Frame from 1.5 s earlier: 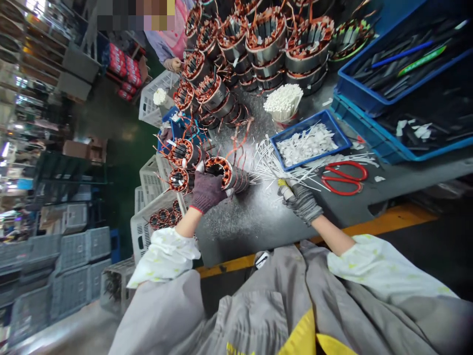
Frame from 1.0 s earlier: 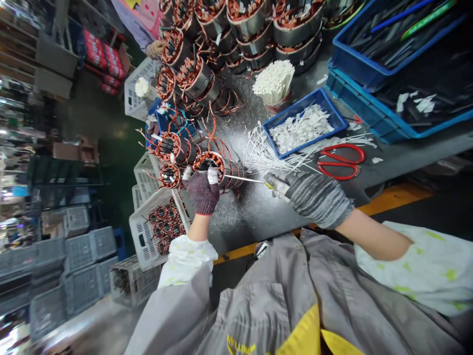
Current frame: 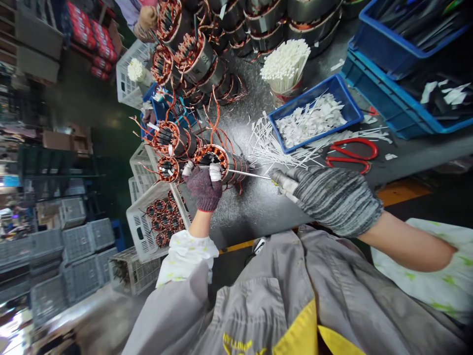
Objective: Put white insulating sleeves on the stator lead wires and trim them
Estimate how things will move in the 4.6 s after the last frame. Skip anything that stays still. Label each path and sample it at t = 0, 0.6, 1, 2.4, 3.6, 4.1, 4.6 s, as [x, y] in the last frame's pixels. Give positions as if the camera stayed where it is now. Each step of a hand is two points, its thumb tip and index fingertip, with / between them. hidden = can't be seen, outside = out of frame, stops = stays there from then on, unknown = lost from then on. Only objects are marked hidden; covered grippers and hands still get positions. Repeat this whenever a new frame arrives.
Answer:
yellow utility knife: [273, 180] [266, 182] [273, 182] [274, 182] [309, 126] [318, 123] [318, 123]
copper-wound stator: [212, 164] [212, 161] [212, 160] [210, 157] [208, 154] [198, 160] [197, 160]
left hand: [213, 167]/[218, 174] [213, 163]/[217, 169] [215, 162]/[217, 168] [235, 153]/[222, 160] [229, 165]/[216, 162] [209, 182]/[201, 174] [214, 172]/[208, 167]
right hand: [289, 185]/[269, 174] [268, 187]/[257, 176] [272, 188]/[263, 179] [281, 189]/[276, 178] [315, 138]/[318, 129] [266, 180]/[256, 171] [250, 164]/[248, 157]

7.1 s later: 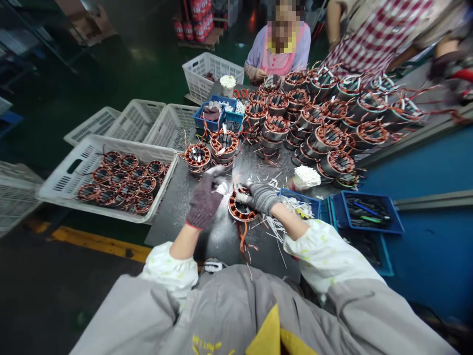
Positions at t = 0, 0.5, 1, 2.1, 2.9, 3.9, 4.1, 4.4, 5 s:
copper-wound stator: [243, 204] [240, 203] [244, 199] [266, 202] [264, 201] [260, 202] stops
dark blue bin with black strips and pens: [370, 213] [370, 213] [370, 213] [374, 212] [368, 238] [377, 241] stops
bunch of thin black strips: hidden hidden hidden hidden hidden [368, 205] [323, 206] [288, 204] [278, 200]
left hand: [231, 189]/[230, 175] [234, 201]/[230, 196] [267, 197]/[267, 199] [265, 193]/[267, 184] [266, 193]/[265, 188] [261, 194]/[263, 188] stops

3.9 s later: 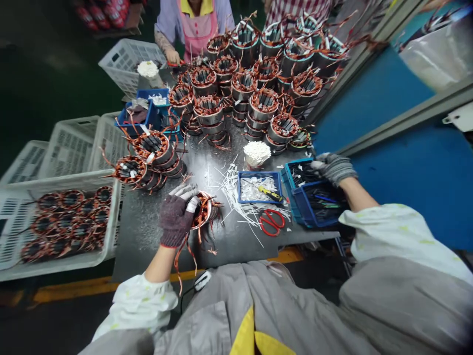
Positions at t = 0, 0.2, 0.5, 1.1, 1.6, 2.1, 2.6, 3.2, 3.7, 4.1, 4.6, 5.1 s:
bunch of thin black strips: [313, 168] [265, 188] [232, 198] [223, 196] [221, 197] [234, 202] [225, 206] stops
right hand: [310, 168]/[312, 169] [266, 183]/[270, 186] [235, 196]/[235, 196] [228, 196]/[229, 192] [225, 198]/[224, 196] [235, 201]/[232, 199] [231, 206]/[228, 204] [235, 202]/[234, 201] [233, 198]/[232, 197] [234, 199]/[232, 198] [231, 201]/[228, 200] [232, 205]/[229, 202]

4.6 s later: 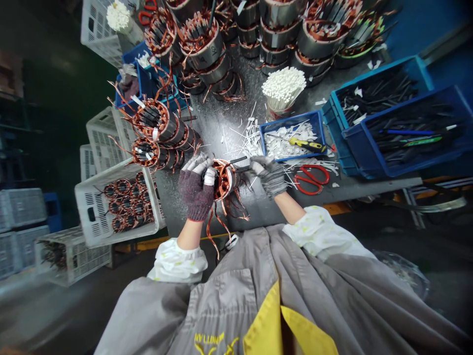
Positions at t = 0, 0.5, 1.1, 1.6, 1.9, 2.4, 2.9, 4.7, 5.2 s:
bunch of thin black strips: [246, 168] [247, 168] [246, 168] [240, 169] [235, 170] hidden hidden hidden hidden
right hand: [252, 163]/[249, 162] [255, 167]/[251, 165] [252, 162]/[249, 162] [285, 127]/[271, 126] [231, 171]/[232, 170] [228, 166]/[224, 166] [228, 169]/[231, 162] unknown

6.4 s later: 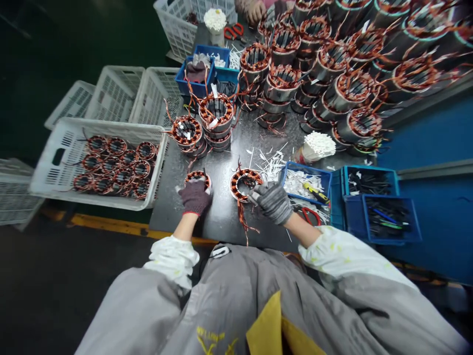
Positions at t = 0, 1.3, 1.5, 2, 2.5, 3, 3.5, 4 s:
copper-wound stator: [245, 184] [243, 186] [243, 187] [251, 184] [247, 185] [192, 183] stops
left hand: [214, 187]/[210, 181] [241, 174]/[243, 166] [237, 174]/[237, 168] [252, 175]/[252, 172] [257, 203]/[253, 194] [205, 192]/[199, 190] [240, 184]/[236, 181] [252, 172]/[254, 161]
right hand: [248, 194]/[248, 195] [246, 175]/[252, 172] [245, 165]/[249, 172] unknown

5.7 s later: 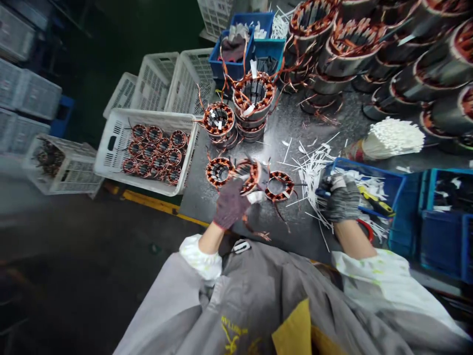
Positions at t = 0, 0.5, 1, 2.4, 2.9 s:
copper-wound stator: [246, 177] [214, 166] stops
bunch of thin black strips: [324, 184] hidden hidden hidden [313, 189]
left hand: [260, 189]/[252, 176] [264, 192]/[262, 177] [269, 190]/[269, 180] [280, 185]/[280, 181] [288, 204]/[283, 196]
right hand: [334, 174]/[328, 182] [303, 184]/[298, 183] [283, 191]/[286, 191] unknown

